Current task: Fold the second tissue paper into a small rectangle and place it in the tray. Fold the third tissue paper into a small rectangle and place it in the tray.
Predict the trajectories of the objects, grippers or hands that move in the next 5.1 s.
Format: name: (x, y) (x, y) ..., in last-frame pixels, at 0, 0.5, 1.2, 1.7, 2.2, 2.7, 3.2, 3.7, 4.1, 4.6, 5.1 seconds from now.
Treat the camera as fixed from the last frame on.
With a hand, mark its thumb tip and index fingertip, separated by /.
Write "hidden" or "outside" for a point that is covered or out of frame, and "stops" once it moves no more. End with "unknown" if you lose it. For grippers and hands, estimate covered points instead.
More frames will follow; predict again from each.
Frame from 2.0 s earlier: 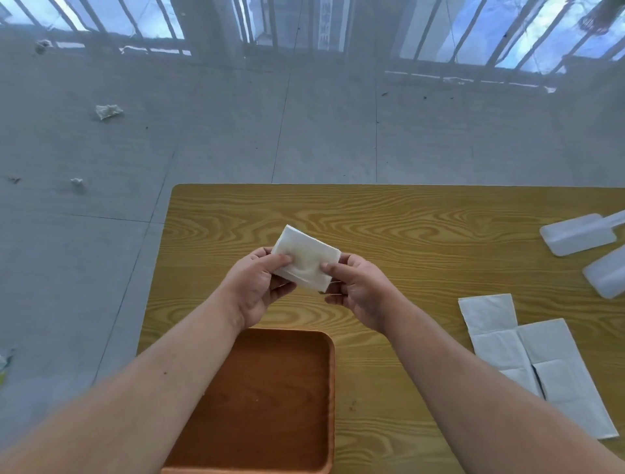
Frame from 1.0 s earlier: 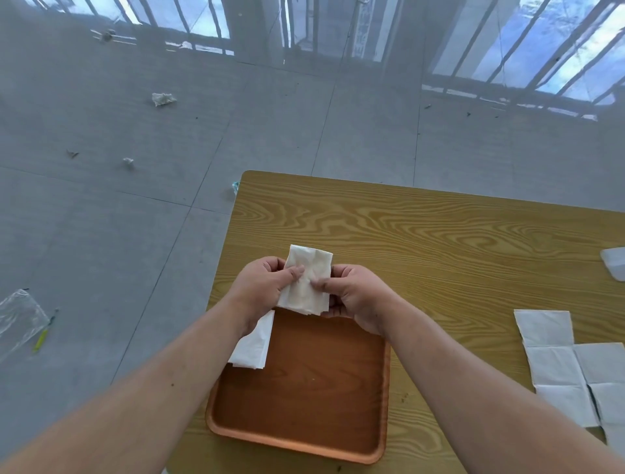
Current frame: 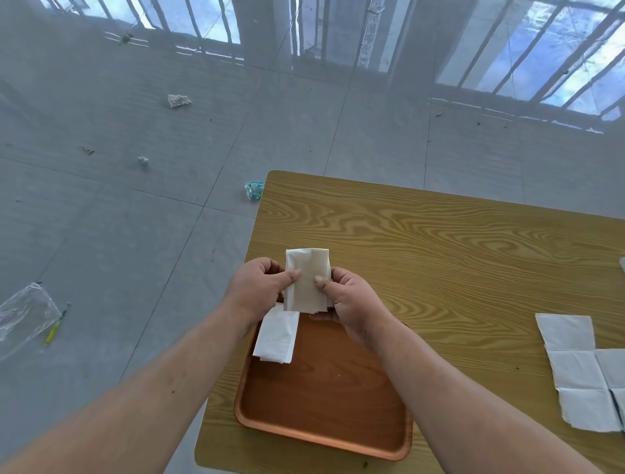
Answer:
white tissue paper: (308, 281) (294, 311) (282, 331) (280, 330) (281, 330) (281, 331) (281, 332) (266, 309) stops
white tissue paper: (576, 369) (576, 369) (576, 369) (576, 369) (576, 369) (576, 369) (576, 369) (576, 369) (576, 369) (571, 362) (482, 299)
left hand: (299, 270)/(287, 280) (287, 300)/(289, 302) (274, 314)/(258, 320) (270, 314)/(256, 309) (270, 342)/(271, 294) (269, 346)/(268, 292) (267, 343)/(268, 296) (384, 317)/(372, 316) (563, 365)/(533, 350) (574, 355)/(565, 356) (476, 299)/(468, 299)
right hand: (315, 278)/(308, 277) (301, 314)/(296, 321) (291, 335)/(303, 356) (288, 336)/(306, 348) (279, 353)/(293, 304) (280, 353)/(297, 304) (283, 354)/(299, 306) (399, 321)/(399, 320) (590, 364)/(599, 345) (595, 371)/(589, 358) (501, 316)/(497, 301)

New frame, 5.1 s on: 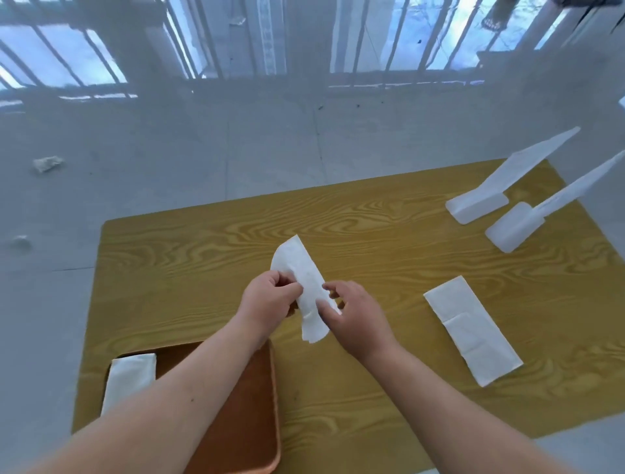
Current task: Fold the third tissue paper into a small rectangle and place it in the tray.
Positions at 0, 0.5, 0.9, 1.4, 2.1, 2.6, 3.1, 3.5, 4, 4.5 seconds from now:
white tissue paper: (308, 287) (209, 317) (204, 337) (185, 340) (213, 300) (228, 290) (234, 294) (231, 292) (230, 293) (223, 299)
left hand: (298, 291)/(296, 292) (213, 300)/(205, 304) (201, 312)/(195, 308) (181, 310)/(164, 324) (210, 285)/(219, 299) (215, 289)/(232, 289) (211, 294)/(231, 293) (223, 298)/(237, 291) (216, 294)/(234, 290) (204, 293)/(215, 298)
right hand: (318, 300)/(323, 284) (211, 312)/(212, 332) (218, 319)/(216, 324) (205, 345)/(203, 348) (208, 314)/(211, 319) (227, 296)/(221, 303) (231, 284)/(216, 299) (222, 288)/(220, 298) (226, 294)/(219, 298) (236, 288)/(224, 294)

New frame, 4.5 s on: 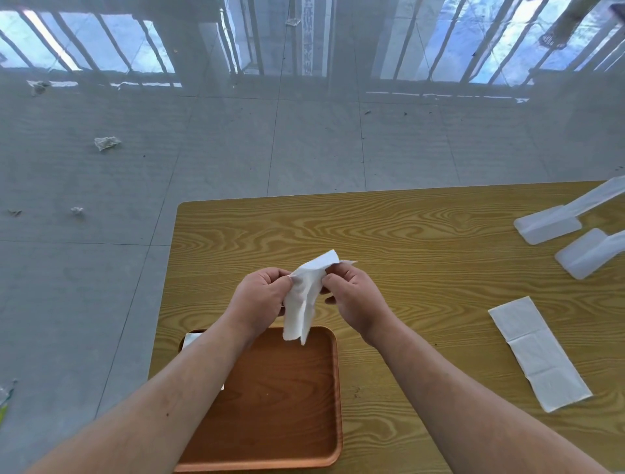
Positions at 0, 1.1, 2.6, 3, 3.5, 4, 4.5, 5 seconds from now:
white tissue paper: (307, 289) (320, 297) (332, 287) (324, 275) (331, 276) (338, 274) (325, 264) (319, 272)
left hand: (288, 281)/(299, 287) (282, 288)/(284, 296) (312, 274)/(315, 273) (289, 257)/(297, 269) (289, 273)/(272, 268) (328, 319)/(316, 311) (310, 274)/(307, 282) (294, 262)/(287, 268)
right hand: (325, 280)/(311, 285) (360, 296)/(353, 295) (360, 270)/(341, 263) (349, 284)/(350, 271) (360, 276)/(358, 265) (362, 275)/(361, 267) (370, 267)/(365, 275) (355, 252)/(366, 239)

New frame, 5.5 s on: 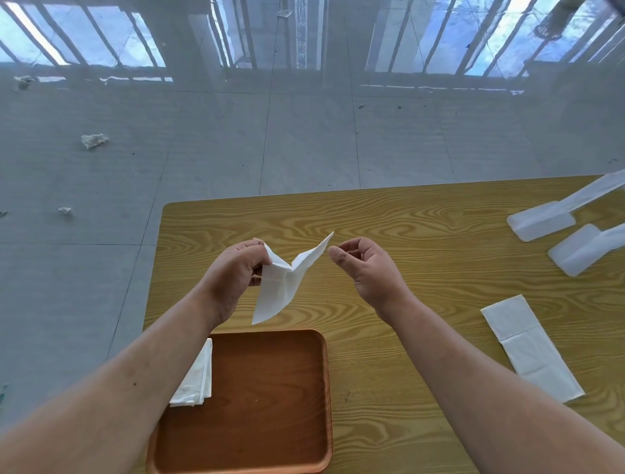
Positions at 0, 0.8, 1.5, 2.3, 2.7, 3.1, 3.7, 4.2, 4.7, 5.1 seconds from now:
white tissue paper: (287, 276) (287, 259) (283, 264) (289, 281) (308, 264) (307, 273) (313, 267) (319, 272) (314, 282) (307, 278)
left hand: (267, 261)/(256, 265) (253, 254)/(278, 244) (248, 254)/(278, 239) (251, 255)/(284, 245) (262, 253)/(277, 257) (271, 266)/(257, 240) (272, 256)/(270, 258) (274, 253)/(273, 257) (275, 274)/(276, 279) (281, 291)/(288, 296)
right hand: (330, 250)/(336, 253) (362, 232)/(327, 251) (314, 275)/(328, 246) (335, 268)/(330, 267) (348, 254)/(345, 256) (350, 256)/(350, 259) (356, 255)/(358, 260) (358, 247)/(360, 247) (351, 268)/(366, 254) (311, 316)/(313, 277)

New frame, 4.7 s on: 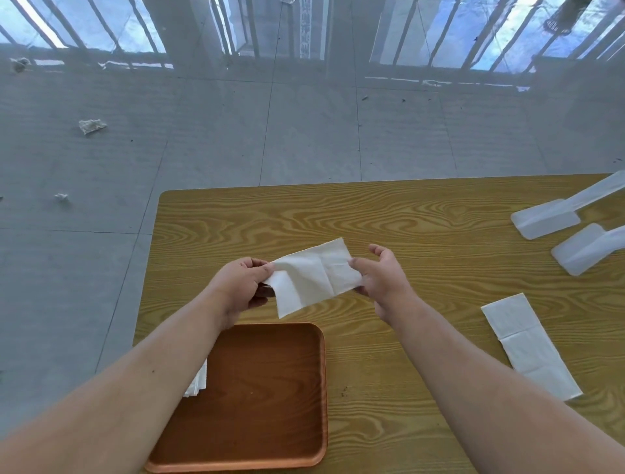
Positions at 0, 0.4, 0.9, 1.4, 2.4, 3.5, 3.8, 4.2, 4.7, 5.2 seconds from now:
white tissue paper: (312, 276) (305, 271) (314, 279) (321, 253) (301, 274) (297, 273) (297, 272) (299, 276) (297, 276) (291, 280)
left hand: (273, 267)/(274, 271) (278, 284)/(286, 290) (291, 314)/(290, 264) (310, 256)/(309, 249) (289, 283)/(282, 299) (296, 301)/(290, 287) (282, 279)/(280, 282) (281, 271)/(269, 268) (277, 276)/(270, 276) (291, 299)/(288, 269)
right hand: (351, 262)/(366, 248) (309, 310)/(312, 270) (325, 297)/(331, 309) (331, 255)/(324, 252) (325, 281)/(324, 275) (319, 292)/(313, 287) (316, 274)/(317, 281) (319, 273)/(328, 276) (303, 286)/(309, 268) (302, 284)/(302, 282)

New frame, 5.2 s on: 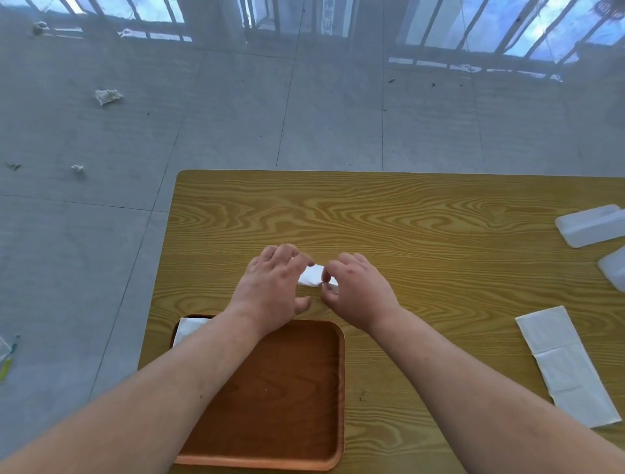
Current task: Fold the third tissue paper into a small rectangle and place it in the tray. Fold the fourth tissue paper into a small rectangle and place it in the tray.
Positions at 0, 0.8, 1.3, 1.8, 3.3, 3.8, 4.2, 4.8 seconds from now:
white tissue paper: (315, 277) (214, 328) (206, 347) (205, 349) (205, 350) (192, 333) stops
white tissue paper: (567, 367) (567, 367) (567, 367) (567, 367) (567, 367) (567, 367) (567, 367) (513, 332)
left hand: (313, 296)/(310, 262) (188, 347)/(186, 364) (179, 363)/(162, 390) (185, 358)/(166, 352) (187, 374)/(185, 311) (342, 333)/(338, 320) (502, 365)/(512, 319) (476, 341)/(465, 317)
right hand: (325, 281)/(325, 278) (218, 310)/(221, 315) (211, 329)/(215, 334) (200, 327)/(213, 324) (203, 368)/(213, 315) (349, 325)/(354, 307) (524, 357)/(555, 332) (509, 332)/(509, 337)

